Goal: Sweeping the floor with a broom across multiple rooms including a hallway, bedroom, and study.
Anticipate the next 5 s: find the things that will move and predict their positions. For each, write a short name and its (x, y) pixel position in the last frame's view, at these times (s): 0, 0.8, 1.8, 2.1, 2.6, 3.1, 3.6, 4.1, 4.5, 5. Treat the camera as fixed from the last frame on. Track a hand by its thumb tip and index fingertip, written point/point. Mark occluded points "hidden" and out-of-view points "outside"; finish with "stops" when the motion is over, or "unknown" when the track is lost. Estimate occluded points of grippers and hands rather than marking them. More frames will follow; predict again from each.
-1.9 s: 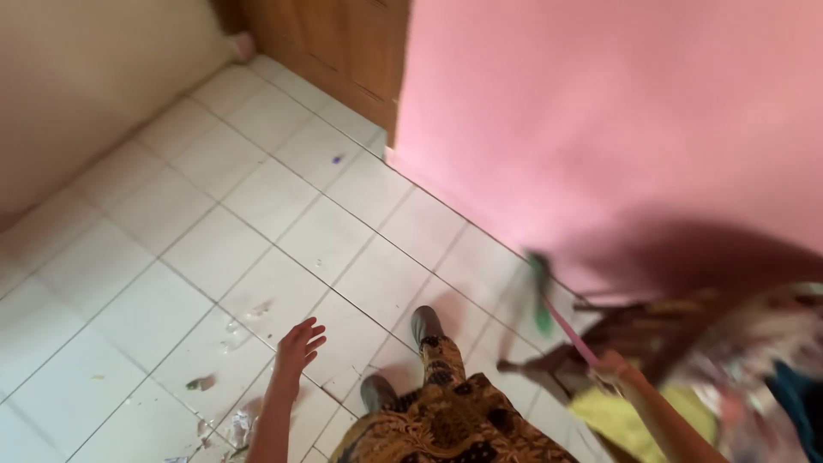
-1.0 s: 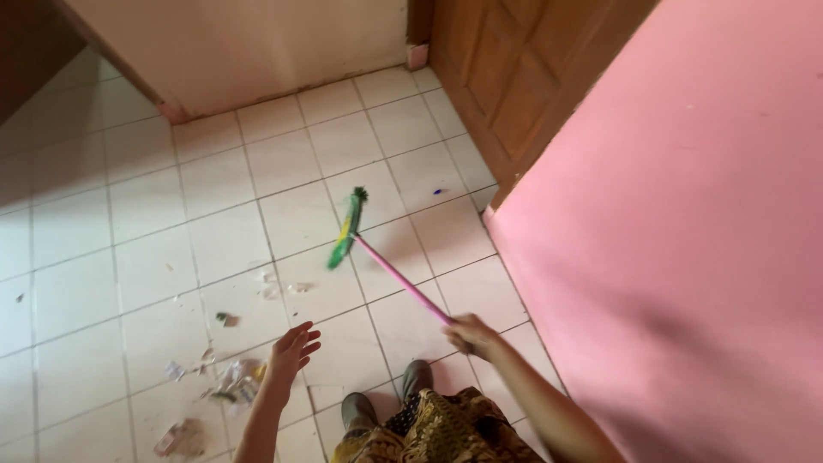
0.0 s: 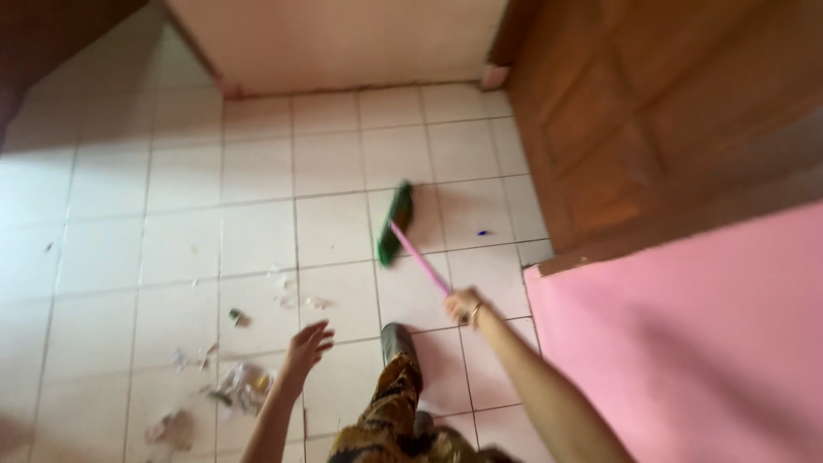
green broom with pink handle: (410, 247) (484, 182) (451, 141) (300, 164) (276, 317) (288, 311) (220, 296) outside (199, 330) (158, 375)
pile of crumpled paper scraps: (242, 386) (242, 386) (242, 386) (242, 386) (242, 386) (242, 386) (242, 386) (242, 386) (153, 374) (198, 249)
left hand: (322, 329)/(328, 323) (249, 250)/(257, 247) (291, 212)/(292, 212) (290, 261)/(291, 259) (271, 422)/(270, 414) outside outside outside outside outside
right hand: (445, 301)/(446, 303) (511, 216)/(514, 216) (486, 150)/(489, 151) (366, 157)/(371, 152) (350, 226)/(349, 230) (319, 227)/(321, 225) (295, 241)/(292, 230) (269, 399)/(273, 396) (234, 247)/(240, 244) (223, 284)/(225, 276)

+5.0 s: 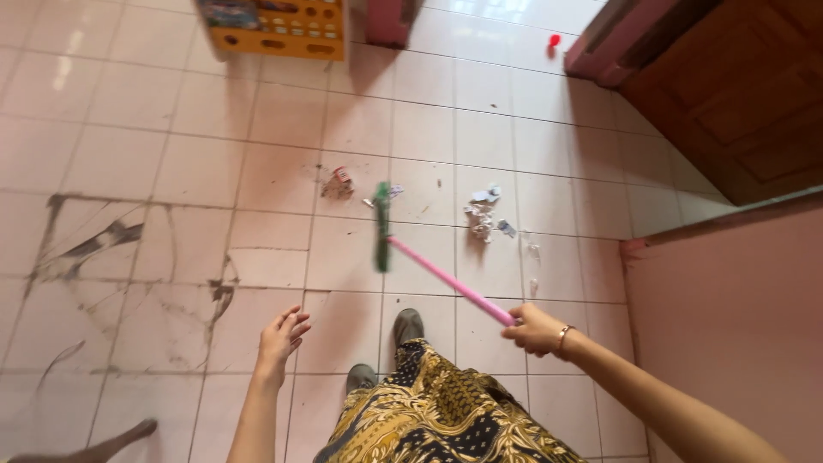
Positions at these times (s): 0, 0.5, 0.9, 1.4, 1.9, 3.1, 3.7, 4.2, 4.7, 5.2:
green broom with pink handle: (427, 265) (280, 337) (459, 295) (260, 310) (242, 221) (194, 129) (402, 106) (286, 39) (115, 25) (398, 65)
left hand: (292, 315)/(299, 307) (223, 375)/(232, 363) (229, 372)/(240, 360) (213, 352)/(224, 341) (181, 310)/(192, 305) (187, 130)/(198, 132) (198, 94)/(209, 98) (193, 71)/(206, 79) (120, 68)/(133, 76) outside/(277, 5)
right hand: (504, 334)/(506, 328) (363, 362)/(361, 360) (515, 342)/(518, 342) (379, 346)/(379, 338) (298, 250)/(301, 249) (275, 153)/(276, 157) (437, 135)/(439, 138) (331, 95)/(334, 97) (183, 61)/(187, 67) (446, 99)/(447, 102)

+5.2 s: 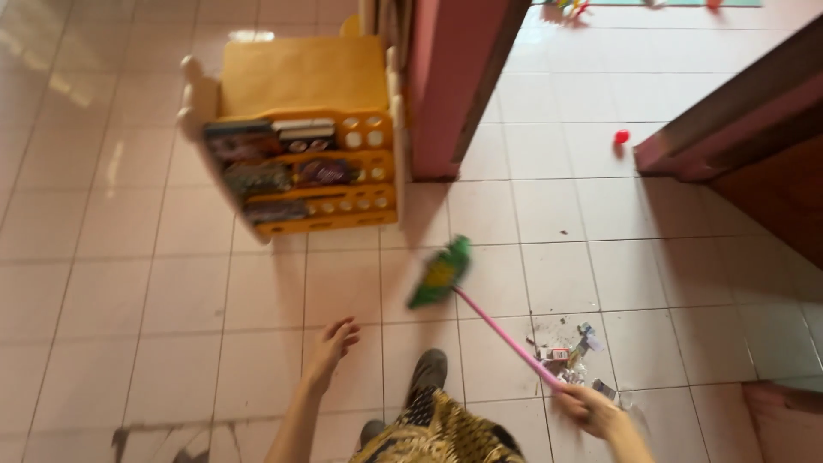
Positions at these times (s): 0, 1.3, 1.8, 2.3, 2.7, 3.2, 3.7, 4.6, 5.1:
green broom with pink handle: (487, 319) (563, 236) (526, 162) (681, 237) (644, 99) (579, 37) (604, 19) outside outside
left hand: (346, 325)/(351, 319) (360, 153)/(365, 156) (460, 125)/(462, 131) (532, 101)/(530, 110) (563, 81)/(562, 89) outside/(565, 5) outside outside outside
right hand: (562, 383)/(565, 392) (558, 289)/(560, 290) (546, 216)/(545, 217) (676, 287)/(676, 290) (657, 164)/(653, 168) (598, 76)/(600, 80) (632, 49)/(628, 53) outside (793, 10)/(792, 10)

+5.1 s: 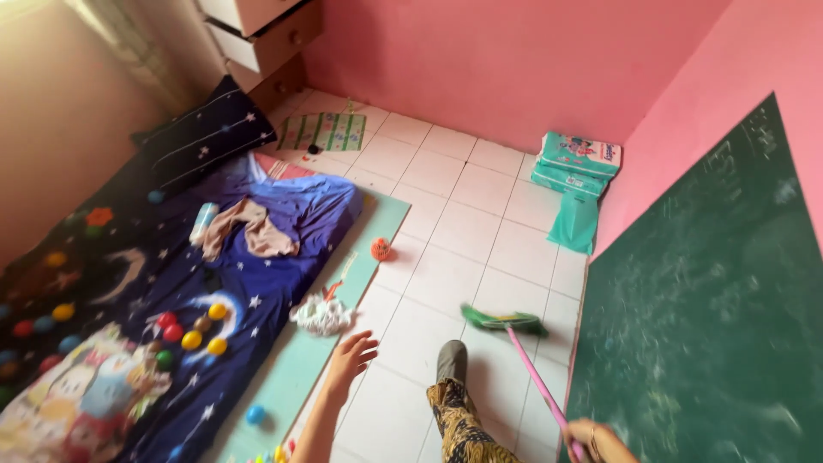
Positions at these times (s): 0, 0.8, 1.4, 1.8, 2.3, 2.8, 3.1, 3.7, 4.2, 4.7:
green broom with pink handle: (527, 360) (466, 168) (391, 95) (350, 79) (382, 80) (352, 97) (366, 81) (424, 116) (408, 84) (470, 114)
left hand: (365, 338)/(371, 331) (373, 172)/(377, 175) (347, 108)/(349, 112) (343, 107)/(344, 113) (348, 94)/(349, 100) (339, 96)/(340, 102) (335, 100)/(337, 106) (349, 85)/(352, 91) (361, 87)/(364, 94) (381, 77)/(384, 86)
right hand: (566, 441)/(568, 446) (513, 196)/(517, 201) (428, 115)/(431, 117) (381, 100)/(383, 104) (426, 86)/(427, 90) (386, 114)/(389, 116) (410, 92)/(410, 96) (475, 114)/(477, 117) (462, 95)/(454, 94) (495, 135)/(487, 132)

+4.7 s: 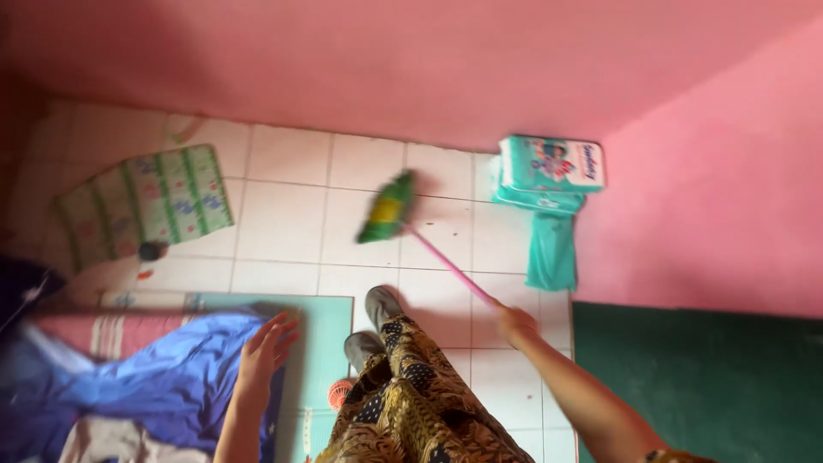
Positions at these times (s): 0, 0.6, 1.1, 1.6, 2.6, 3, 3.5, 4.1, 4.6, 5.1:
green broom with pink handle: (437, 252) (461, 237) (297, 165) (480, 232) (505, 355) outside (590, 435) (615, 445) outside outside
left hand: (273, 328)/(281, 316) (326, 246)/(333, 240) (278, 232)/(286, 231) (378, 161)/(382, 170) (534, 284)/(527, 287) (579, 356)/(568, 357) (591, 358)/(576, 355) (657, 428)/(639, 423) (693, 428)/(672, 423) outside
right hand: (501, 316)/(481, 296) (549, 324)/(536, 303) (371, 197)/(354, 191) (498, 317)/(502, 307) (491, 460)/(495, 439) outside outside outside outside outside

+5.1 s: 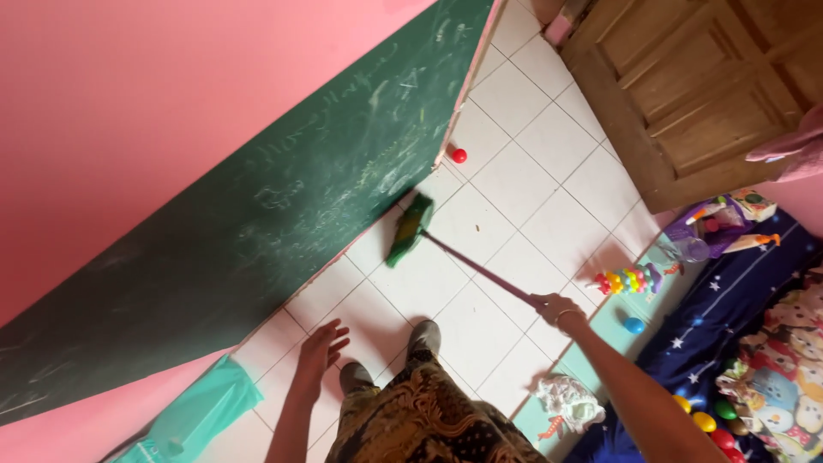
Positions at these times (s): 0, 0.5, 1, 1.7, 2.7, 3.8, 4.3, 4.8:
green broom with pink handle: (460, 257) (439, 270) (422, 310) (539, 280) (538, 223) (601, 179) (571, 137) (625, 144)
left hand: (332, 328)/(338, 320) (353, 326)/(360, 318) (343, 322)/(348, 316) (432, 249)/(436, 245) (473, 140)/(474, 148) (519, 106)/(517, 115) (525, 99)/(521, 108) (545, 88)/(540, 94)
right hand: (537, 306)/(530, 297) (557, 326)/(538, 305) (517, 325)/(500, 315) (637, 319)/(621, 309) (540, 298)/(535, 301) (622, 274)/(620, 278) (577, 195)/(576, 201) (669, 216)/(664, 219)

